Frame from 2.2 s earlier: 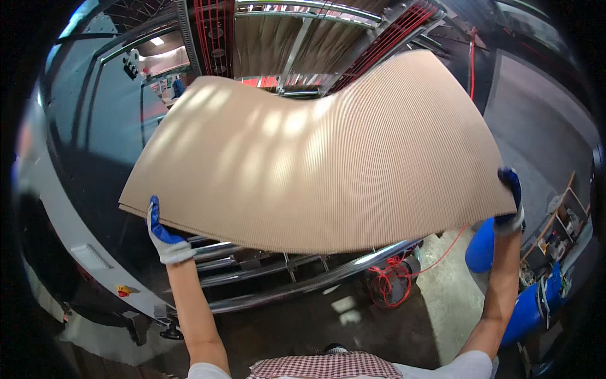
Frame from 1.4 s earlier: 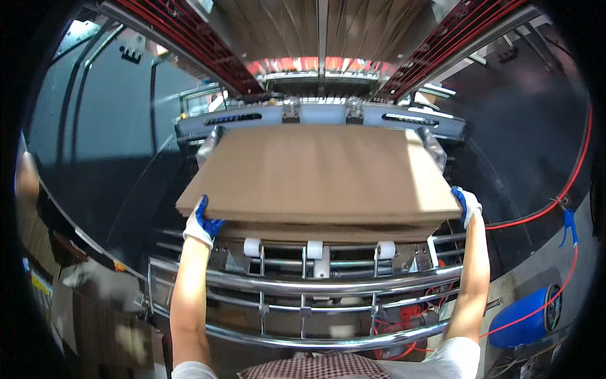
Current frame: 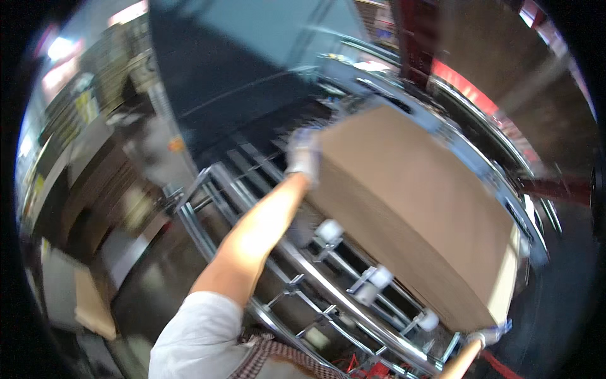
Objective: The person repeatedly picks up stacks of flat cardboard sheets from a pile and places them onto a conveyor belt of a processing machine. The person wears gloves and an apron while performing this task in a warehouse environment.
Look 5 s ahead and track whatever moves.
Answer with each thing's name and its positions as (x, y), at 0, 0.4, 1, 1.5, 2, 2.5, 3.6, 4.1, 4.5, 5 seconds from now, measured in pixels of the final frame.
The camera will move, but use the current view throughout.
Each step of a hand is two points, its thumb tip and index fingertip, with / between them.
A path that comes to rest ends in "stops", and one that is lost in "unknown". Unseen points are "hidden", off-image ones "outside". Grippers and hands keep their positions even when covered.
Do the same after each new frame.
stack of brown corrugated cardboard sheets: (426, 194) (397, 181) stops
left hand: (312, 133)/(313, 135) (231, 316)/(236, 302) (134, 260)/(133, 253) (84, 194)/(81, 195) (84, 181)/(84, 188) (83, 183)/(82, 190) (83, 178)/(82, 185) (83, 181)/(82, 188) (82, 192)/(84, 196) (72, 168)/(64, 178)
right hand: (507, 322)/(509, 314) (344, 269)/(352, 254) (139, 211)/(141, 194) (140, 95)/(152, 89) (137, 142)/(145, 139) (126, 138)/(134, 135) (125, 136)/(132, 130) (124, 136)/(128, 129) (140, 116)/(147, 117) (132, 138)/(139, 129)

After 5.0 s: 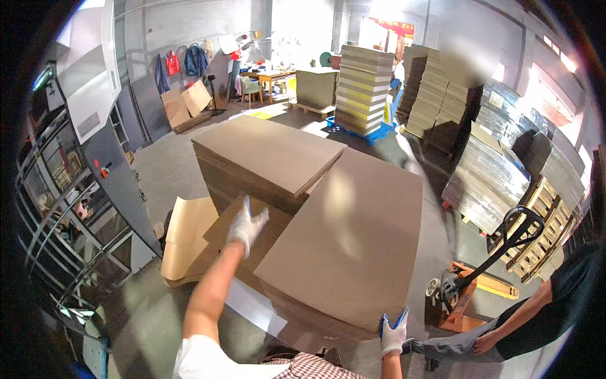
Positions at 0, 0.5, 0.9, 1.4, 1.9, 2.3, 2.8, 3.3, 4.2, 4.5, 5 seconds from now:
stack of brown corrugated cardboard sheets: (352, 232) (352, 232) (352, 232) (352, 232) (352, 232) (352, 232) (352, 232) (352, 232) (357, 239) stops
left hand: (268, 215)/(247, 200) (319, 241)/(310, 220) (314, 270)/(311, 248) (318, 266)/(313, 246) (296, 253)/(288, 234) (276, 251)/(263, 235) (265, 258)/(262, 255) (268, 260)/(262, 256) (266, 253)/(265, 254) (267, 253)/(267, 252) (273, 256)/(275, 256)
right hand: (387, 317)/(407, 309) (385, 319)/(406, 312) (379, 317)/(398, 313) (379, 316)/(399, 312) (382, 312)/(399, 308) (381, 311)/(400, 307) (395, 317)/(409, 315) (471, 287)/(478, 293) (392, 306)/(396, 316) (395, 307)/(400, 315) (401, 308)/(414, 315)

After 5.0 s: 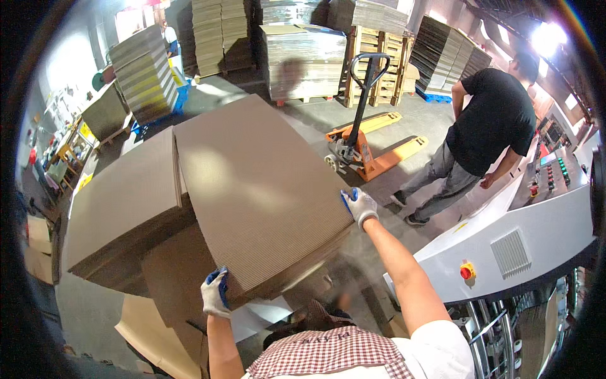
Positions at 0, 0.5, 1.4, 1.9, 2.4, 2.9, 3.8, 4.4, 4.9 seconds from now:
stack of brown corrugated cardboard sheets: (260, 185) (258, 190) (230, 191) (236, 188) (235, 198) (275, 203) (285, 197) (281, 199) (290, 198)
left hand: (222, 271)/(222, 269) (219, 258)/(223, 256) (234, 250)/(240, 249) (200, 191)/(228, 193) (269, 252)/(265, 215) (293, 291)/(307, 246) (270, 260)/(275, 257) (278, 265)/(284, 262) (279, 272)/(286, 268)
right hand: (343, 193)/(355, 188) (369, 241)/(371, 236) (267, 250)/(254, 247) (355, 244)/(344, 239) (354, 235)/(348, 222) (334, 258)/(321, 253) (337, 293)/(361, 284) (308, 272)/(328, 260) (304, 274)/(328, 260)

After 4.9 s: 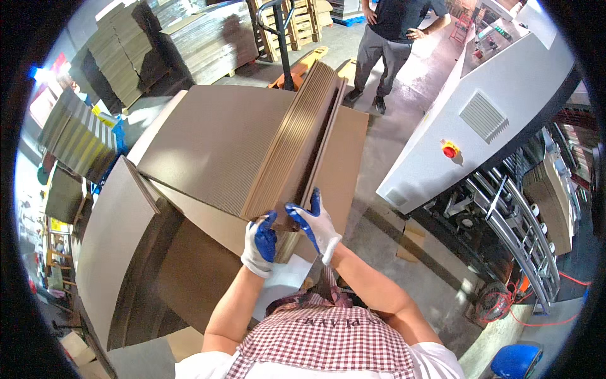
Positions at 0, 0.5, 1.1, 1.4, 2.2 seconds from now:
stack of brown corrugated cardboard sheets: (246, 144) (241, 143) (243, 145) (246, 143) (264, 145)
left hand: (271, 218)/(276, 212) (271, 217)/(276, 213) (277, 227)/(280, 218) (275, 228)/(276, 218) (316, 248)/(305, 213)
right hand: (294, 208)/(311, 188) (299, 205)/(313, 187) (282, 199)/(302, 189) (296, 204)/(312, 191) (300, 244)/(301, 236)

